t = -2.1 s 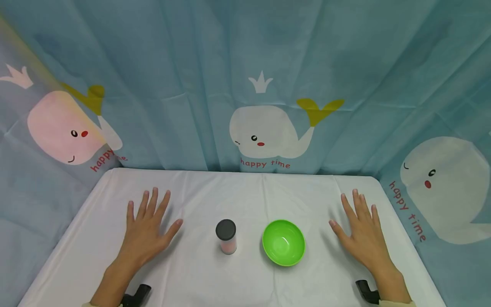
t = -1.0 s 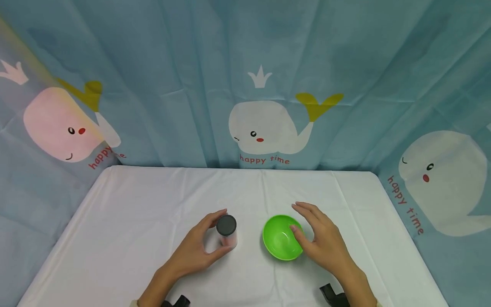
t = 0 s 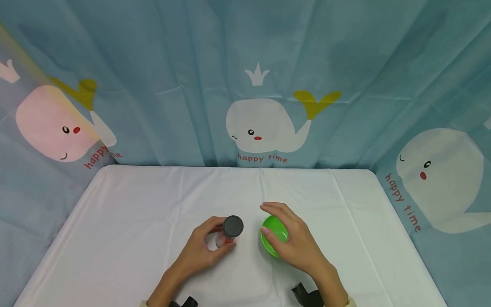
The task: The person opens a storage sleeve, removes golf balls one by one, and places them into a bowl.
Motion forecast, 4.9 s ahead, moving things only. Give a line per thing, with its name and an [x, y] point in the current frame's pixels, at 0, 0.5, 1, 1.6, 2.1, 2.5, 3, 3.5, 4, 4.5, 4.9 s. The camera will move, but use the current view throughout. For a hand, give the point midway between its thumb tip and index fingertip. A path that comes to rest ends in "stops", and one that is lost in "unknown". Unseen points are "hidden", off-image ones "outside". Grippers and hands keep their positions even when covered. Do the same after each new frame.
clear plastic storage tube: [228, 235] [234, 231] [239, 229] [240, 231] [238, 232] [237, 232] [237, 232] [235, 232] [231, 231] [221, 228] [215, 232]
black tube cap: [233, 226] [253, 224] [261, 225] [261, 226] [260, 229] [260, 230] [258, 229] [260, 230] [260, 220] [251, 214] [238, 215]
blue golf ball: hidden [242, 227] [250, 227] [250, 228] [249, 230] [248, 230] [247, 230] [247, 231] [241, 228] [228, 223] [223, 227]
orange golf ball: [228, 239] [233, 232] [237, 230] [236, 231] [235, 232] [234, 232] [233, 232] [232, 232] [228, 231] [218, 231] [212, 235]
orange golf ball: [222, 241] [223, 236] [226, 233] [224, 235] [223, 236] [222, 236] [222, 236] [221, 235] [216, 235] [210, 237] [204, 240]
left hand: [229, 236] [239, 234] [243, 232] [242, 233] [240, 235] [239, 236] [238, 236] [238, 236] [233, 234] [222, 232] [217, 235]
right hand: [256, 221] [252, 224] [253, 226] [252, 229] [252, 233] [251, 233] [250, 233] [252, 233] [252, 220] [244, 215] [230, 218]

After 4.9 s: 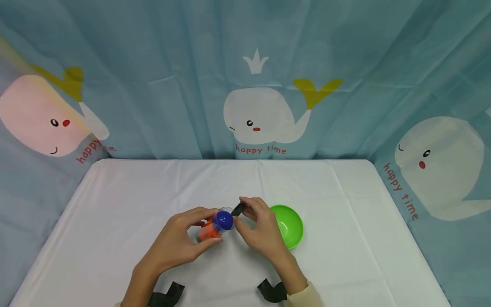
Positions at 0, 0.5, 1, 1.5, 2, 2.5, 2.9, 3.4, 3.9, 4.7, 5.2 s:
clear plastic storage tube: [215, 226] [213, 226] [214, 226] [217, 227] [218, 227] [229, 223] [234, 224] [231, 222] [228, 222] [225, 222] [224, 221]
blue golf ball: [223, 221] [221, 221] [223, 222] [224, 222] [226, 223] [240, 219] [246, 220] [243, 218] stops
orange golf ball: [213, 229] [210, 229] [211, 230] [214, 230] [214, 230] [225, 224] [230, 224] [227, 223] [224, 222] stops
orange golf ball: [204, 235] [201, 235] [202, 235] [204, 234] [205, 235] [214, 229] [217, 228] [213, 227] [210, 227] stops
left hand: [217, 229] [214, 229] [216, 230] [218, 230] [219, 229] [232, 225] [237, 227] [234, 224] [233, 225] [230, 224] [228, 225]
right hand: [230, 211] [219, 219] [226, 218] [227, 218] [230, 210] [248, 215] [249, 218] [253, 216] [250, 218] [246, 220] [245, 220]

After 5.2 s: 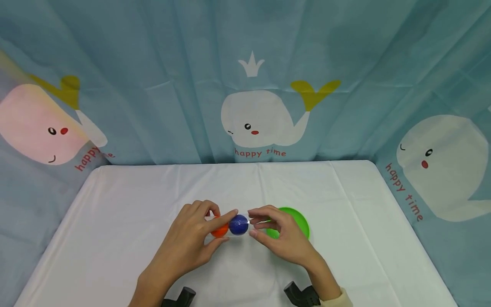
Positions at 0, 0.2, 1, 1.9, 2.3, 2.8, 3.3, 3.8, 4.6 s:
blue golf ball: [239, 224] [238, 224] [246, 223] [266, 215] [277, 211] [284, 212] [282, 218] [280, 221] [291, 235]
right hand: [244, 225] [244, 225] [244, 225] [262, 217] [274, 214] [280, 215] [275, 222] [275, 223] [263, 219]

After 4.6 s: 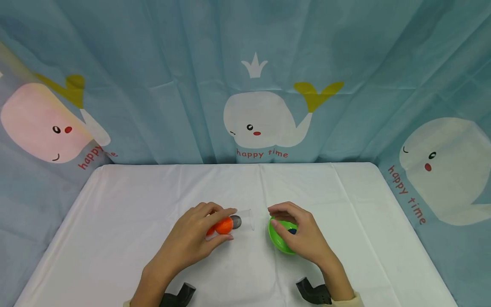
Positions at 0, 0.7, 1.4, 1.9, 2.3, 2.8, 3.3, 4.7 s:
orange golf ball: [224, 224] [223, 225] [228, 224] [250, 223] [252, 223] [260, 218] [275, 212] [290, 215]
orange golf ball: [209, 229] [209, 223] [210, 222] [231, 223] [231, 223] [206, 225] stops
right hand: [264, 219] [249, 222] [246, 224] [245, 223] [249, 223] [258, 220] [274, 213] [285, 218]

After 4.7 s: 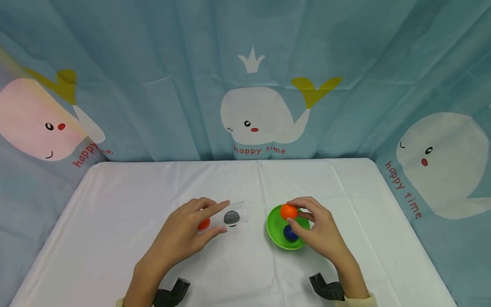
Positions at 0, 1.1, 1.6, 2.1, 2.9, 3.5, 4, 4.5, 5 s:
orange golf ball: [288, 211] [280, 232] stops
orange golf ball: [203, 223] [204, 223] [205, 222] [205, 222] [207, 214] [207, 212] [214, 212] [247, 215] [258, 211]

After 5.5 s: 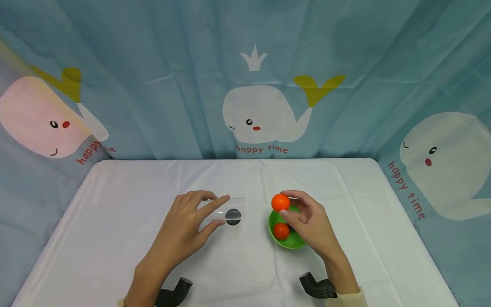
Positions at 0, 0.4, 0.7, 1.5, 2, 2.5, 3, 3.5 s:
clear plastic storage tube: [219, 210] [220, 211] [223, 213] [227, 216] [227, 217] [228, 217] [228, 218] [229, 223]
orange golf ball: [281, 203] [287, 207] [291, 208] [297, 217] [296, 223] [297, 230] [292, 237] [292, 237]
left hand: [220, 212] [222, 215] [222, 216] [225, 218] [227, 217] [228, 219] [225, 220] [226, 229]
right hand: [277, 206] [284, 211] [287, 211] [292, 220] [290, 227] [291, 236] [291, 226] [298, 209]

